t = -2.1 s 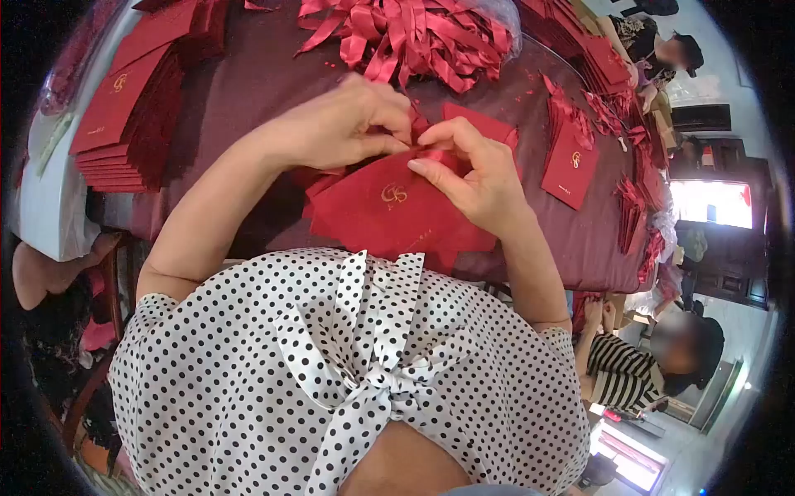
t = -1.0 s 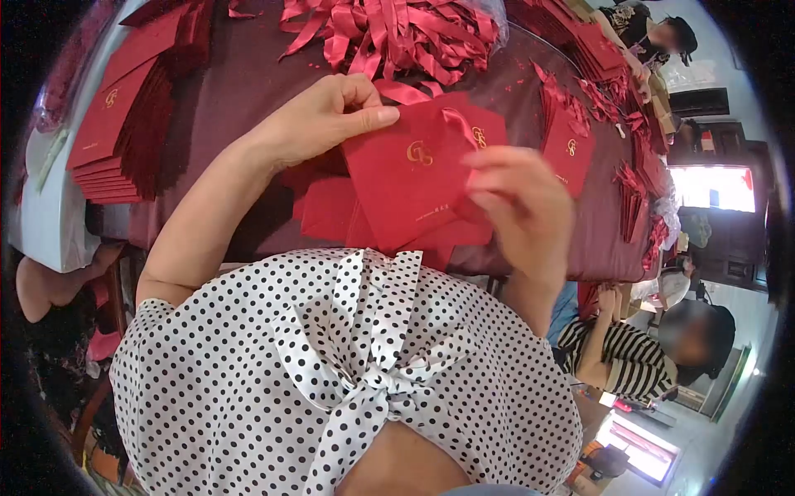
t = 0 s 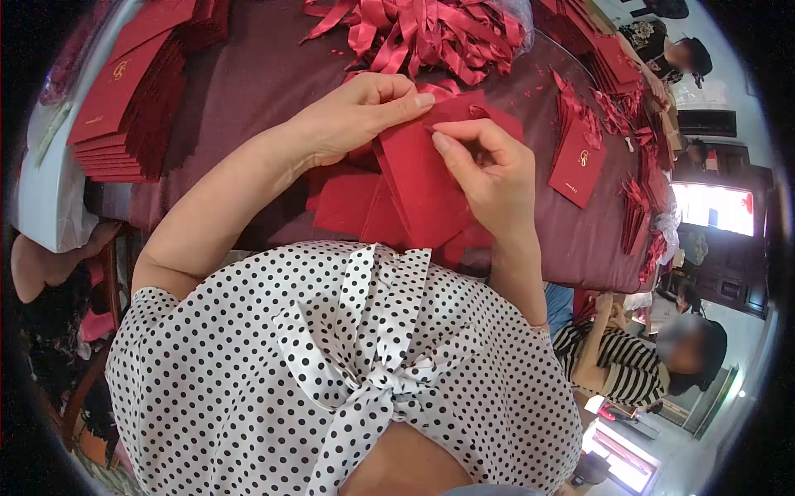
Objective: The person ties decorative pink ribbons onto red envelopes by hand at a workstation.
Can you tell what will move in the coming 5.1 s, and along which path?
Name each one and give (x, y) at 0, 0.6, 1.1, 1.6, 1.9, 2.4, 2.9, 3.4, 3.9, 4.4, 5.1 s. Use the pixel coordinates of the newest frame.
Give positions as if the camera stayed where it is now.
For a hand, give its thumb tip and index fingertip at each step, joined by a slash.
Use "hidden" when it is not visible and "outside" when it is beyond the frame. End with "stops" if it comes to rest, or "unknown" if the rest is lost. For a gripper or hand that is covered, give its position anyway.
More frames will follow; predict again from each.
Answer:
red paper gift bag with gold logo: (435, 171) (427, 179) (433, 192) (438, 205) (436, 195) (474, 204) (608, 152) (585, 167) stops
red paper gift bag with gold logo: (507, 125) (507, 125) (507, 125) (507, 125) (507, 125) (507, 125) (507, 125) (507, 153) (410, 147) (394, 165) (396, 163)
pink satin ribbon: (475, 118) (472, 113) (453, 114) (423, 177) (415, 157) (419, 155) (618, 104) (587, 120) stops
pink satin ribbon: hidden hidden hidden hidden hidden hidden hidden hidden (482, 56) (486, 20) (500, 108)
left hand: (433, 97)/(415, 122) (429, 116)/(401, 117) (422, 133)/(408, 138) (400, 173)/(397, 158) (395, 121)/(379, 108) (375, 84)/(371, 89) (408, 106)/(404, 109) (405, 114)/(401, 112) (392, 118)/(393, 99) (401, 120)/(397, 110) (401, 124)/(403, 119)
right hand: (439, 144)/(442, 134) (428, 150)/(437, 149) (433, 162)/(438, 145) (444, 196)/(448, 178) (434, 214)/(444, 196) (449, 231)/(476, 208) (636, 131)/(640, 129) (493, 127)/(507, 114) (494, 53)/(499, 51) (487, 18)/(483, 8) (446, 130)/(446, 121)

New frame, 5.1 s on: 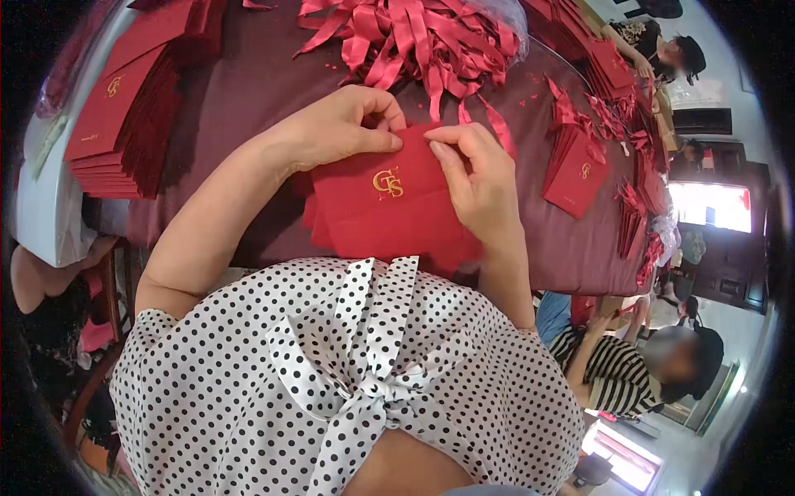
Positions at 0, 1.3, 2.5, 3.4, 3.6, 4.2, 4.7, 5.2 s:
red paper gift bag with gold logo: (388, 196) (358, 208) (370, 204) (397, 199) (412, 160) (413, 172) (435, 203) (458, 196)
pink satin ribbon: (494, 124) (484, 125) (410, 149) (415, 145) (452, 126) (516, 115) (414, 113) (427, 100)
left hand: (395, 141)/(397, 136) (402, 140)/(394, 139) (363, 142)/(364, 135) (381, 177)/(363, 157) (382, 128)/(356, 124) (389, 132)/(344, 125) (392, 171)/(377, 156) (409, 138)/(401, 129)
right hand: (440, 147)/(440, 139) (414, 153)/(418, 149) (385, 167)/(407, 132) (404, 160)/(424, 136) (465, 153)/(477, 124) (600, 152)/(599, 132) (421, 139)/(422, 125) (438, 130)/(443, 119)

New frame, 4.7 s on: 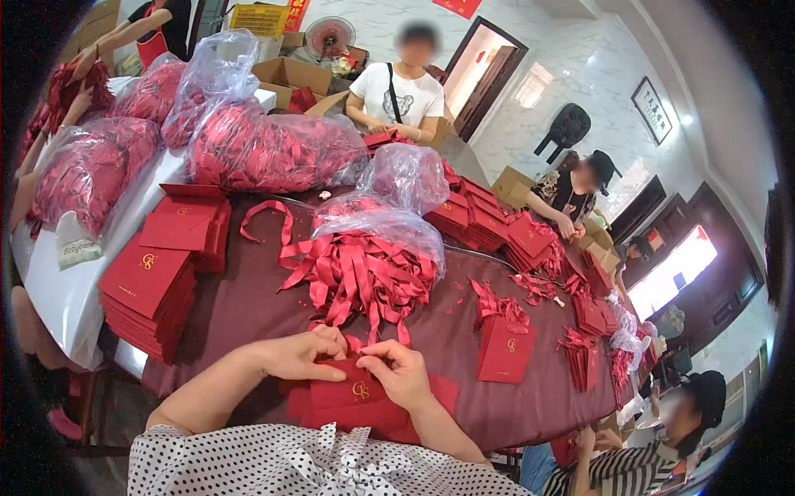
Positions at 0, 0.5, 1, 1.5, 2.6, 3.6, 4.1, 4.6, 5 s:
red paper gift bag with gold logo: (356, 396) (365, 391) (365, 386) (363, 388) (352, 390) (366, 392) (406, 366) (355, 397) (350, 384)
pink satin ribbon: (356, 343) (363, 335) (355, 331) (356, 333) (358, 350) (333, 353) (367, 300) (358, 341) (344, 326)
left hand: (344, 381)/(335, 371) (354, 360)/(349, 354) (350, 339)/(343, 347) (348, 335)/(350, 344) (338, 364)/(336, 368) (315, 335)/(311, 340) (280, 303)/(312, 284) (349, 360)/(346, 339) (344, 349)/(334, 334)
right hand: (362, 360)/(362, 351) (372, 353)/(374, 345) (365, 350)/(368, 342) (375, 341)/(372, 333) (344, 381)/(351, 366) (364, 440)/(380, 404) (421, 394)/(433, 371) (379, 344)/(371, 342) (416, 291)/(426, 286)

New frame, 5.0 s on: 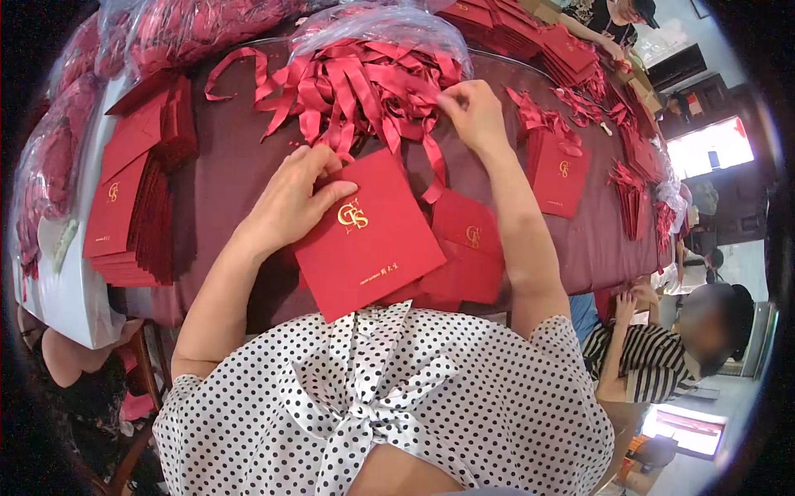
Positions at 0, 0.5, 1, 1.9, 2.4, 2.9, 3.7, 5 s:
red paper gift bag with gold logo: (366, 236) (354, 235) (353, 236) (352, 245) (348, 259) (347, 260) (351, 258) (364, 268)
pink satin ribbon: (441, 105) (463, 170) (465, 165) (407, 193) (408, 211) (403, 211) (396, 207) (341, 171)
left hand: (349, 189)/(332, 172) (339, 191)/(326, 178) (340, 191)/(331, 179) (348, 194)/(343, 180) (351, 203)/(348, 202) (348, 198)/(347, 201) (357, 187)/(345, 197) (271, 163)/(268, 156)
right hand: (438, 97)/(450, 91) (480, 157)/(482, 156) (465, 200)/(459, 191) (378, 195)/(379, 184) (375, 212)/(375, 203) (375, 213)/(379, 201) (373, 208)/(375, 199) (374, 217)/(395, 192)

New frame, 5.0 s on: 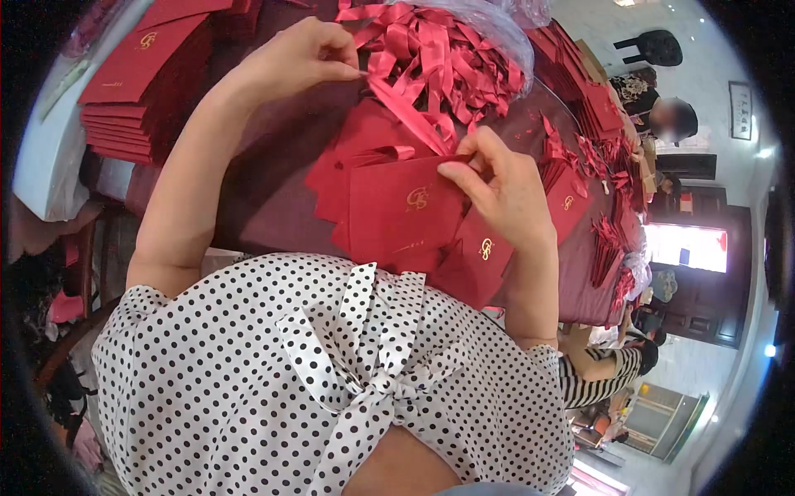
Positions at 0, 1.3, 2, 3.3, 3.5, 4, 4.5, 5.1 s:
red paper gift bag with gold logo: (407, 213) (421, 208) (424, 213) (437, 191) (430, 193) (428, 211) (427, 225) (465, 220)
pink satin ribbon: (407, 118) (440, 135) (443, 144) (444, 119) (440, 121) (445, 132) (450, 153) (428, 195)
left hand: (343, 79)/(341, 71) (429, 161)/(417, 163) (431, 168)/(422, 172) (421, 121)/(420, 135) (427, 123)/(410, 136) (433, 152)/(423, 148) (404, 193)/(402, 187) (421, 170)/(404, 172)
right hand: (440, 169)/(465, 156) (442, 143)/(444, 144) (451, 136)/(454, 139) (448, 155)/(450, 137) (435, 160)/(444, 154) (422, 170)/(440, 151) (413, 208)/(438, 187) (441, 239)/(453, 231)

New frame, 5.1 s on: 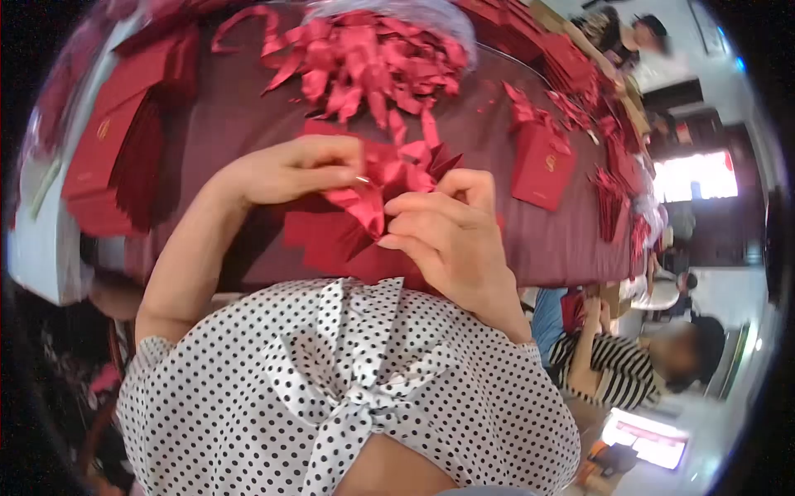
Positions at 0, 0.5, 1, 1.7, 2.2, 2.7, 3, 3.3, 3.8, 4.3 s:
red paper gift bag with gold logo: (404, 217) (548, 166) (541, 184) stops
red paper gift bag with gold logo: hidden (469, 247) (469, 247) (465, 245) (387, 189) (360, 200) (363, 207) (357, 213) (357, 211) (353, 204)
pink satin ribbon: (364, 202) (575, 125) (549, 134) stops
pink satin ribbon: hidden hidden hidden hidden hidden (404, 125) (431, 121) (445, 161) (434, 144) (440, 156)
left hand: (356, 179)/(344, 185) (322, 86)/(336, 86) (368, 156)/(365, 153) (376, 275)/(406, 238) (316, 106)/(321, 108) (337, 186)/(328, 162) (341, 186)/(351, 163) (339, 186)/(339, 162) (340, 185)/(331, 167) (344, 172)/(340, 158)
right hand: (388, 242)/(396, 231) (543, 164)/(571, 169) (537, 149)/(549, 144) (461, 236)/(490, 206) (391, 147)/(405, 126) (381, 151)/(394, 128) (439, 129)/(449, 125) (475, 152)/(479, 150) (436, 129)/(444, 122) (448, 118)/(453, 116)

